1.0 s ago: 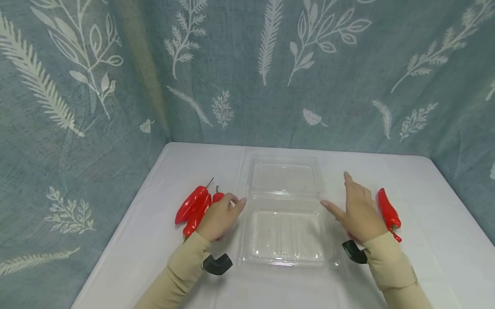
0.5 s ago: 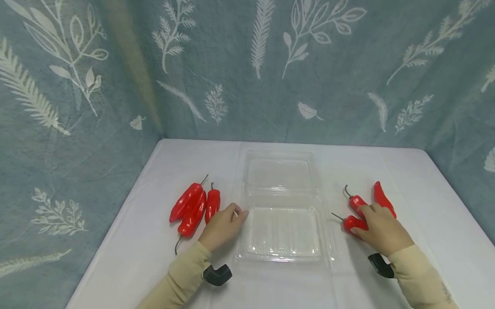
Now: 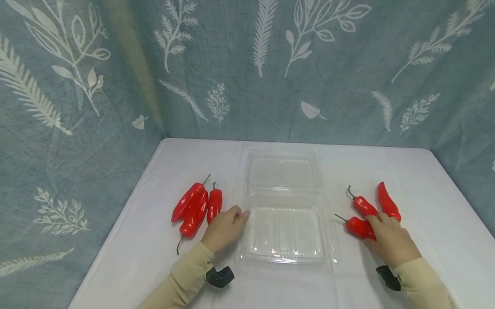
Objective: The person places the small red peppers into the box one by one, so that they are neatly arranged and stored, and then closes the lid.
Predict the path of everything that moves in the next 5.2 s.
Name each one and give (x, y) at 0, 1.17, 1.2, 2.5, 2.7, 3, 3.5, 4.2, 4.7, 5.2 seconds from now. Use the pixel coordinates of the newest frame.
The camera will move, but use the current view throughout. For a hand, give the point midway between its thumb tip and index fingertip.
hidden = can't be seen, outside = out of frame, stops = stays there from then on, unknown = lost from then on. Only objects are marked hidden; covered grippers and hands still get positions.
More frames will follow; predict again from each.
red pepper with thin straight stem: (366, 231) (363, 225) (363, 224) (297, 207) (290, 207) (288, 211) (285, 214) (285, 214) (289, 214) (290, 214)
left hand: (237, 218) (238, 210) stops
right hand: (351, 231) (347, 225) (348, 224) (282, 206) (276, 207) (276, 207) (272, 210) (273, 207) (279, 209) (304, 196)

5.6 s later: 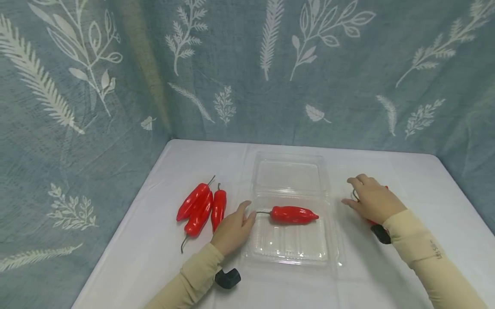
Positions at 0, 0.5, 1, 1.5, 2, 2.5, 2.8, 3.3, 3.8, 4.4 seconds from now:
red pepper with curved tip: (390, 207) (389, 206) (389, 205) (390, 205) (390, 204) (390, 204) (389, 204) (388, 200) (383, 192) (357, 193)
right hand: (332, 191) (359, 188) (375, 195) (371, 201) (370, 202) (370, 202) (370, 201) (368, 198) (363, 190) (337, 189)

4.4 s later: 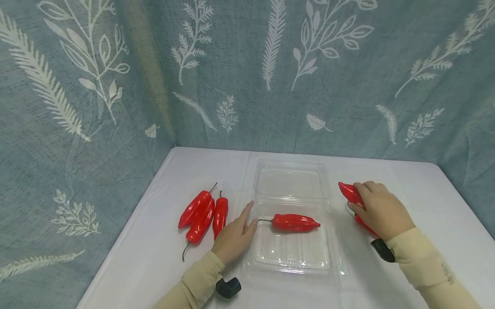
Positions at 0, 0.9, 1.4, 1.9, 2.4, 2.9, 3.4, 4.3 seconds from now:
red pepper with curved tip: (359, 200) (316, 231) (294, 235) (288, 240) stops
right hand: (339, 196) (298, 229) (280, 230) (271, 233) (270, 235) (270, 232) (270, 231) (323, 213)

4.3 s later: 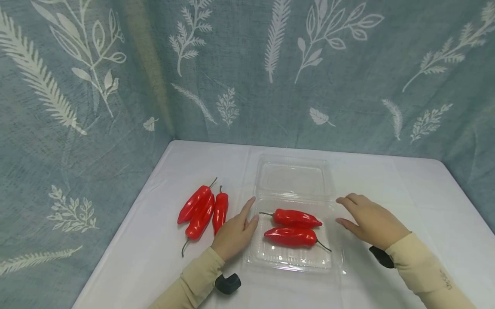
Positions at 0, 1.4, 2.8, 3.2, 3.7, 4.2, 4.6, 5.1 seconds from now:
long red pepper with hooked stem: hidden (378, 223) (378, 217) (374, 214) (363, 216) (340, 221) (318, 230) (300, 241)
right hand: (324, 211) (358, 220) (359, 212) (353, 210) (342, 211) (319, 217) (298, 226) (284, 239)

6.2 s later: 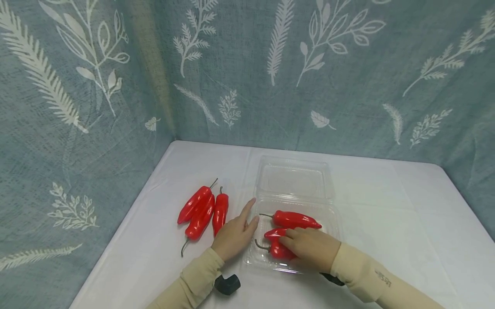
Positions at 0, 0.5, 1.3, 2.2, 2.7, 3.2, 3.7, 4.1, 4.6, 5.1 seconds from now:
left hand: (248, 208) (247, 208) (248, 208) (251, 207) (251, 206) (223, 194) (191, 190) (190, 197) (189, 199) (188, 194)
right hand: (276, 252) (276, 252) (292, 230) (321, 204) stops

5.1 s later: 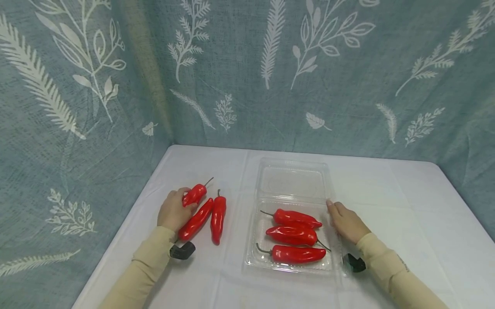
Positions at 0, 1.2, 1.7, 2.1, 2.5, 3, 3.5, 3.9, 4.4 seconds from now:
plump red pepper with straight stem: (189, 199) (218, 188) (238, 189) (258, 195) (279, 200) (294, 211) stops
left hand: (185, 197) (214, 183) (234, 185) (254, 191) (273, 197) (287, 209) stops

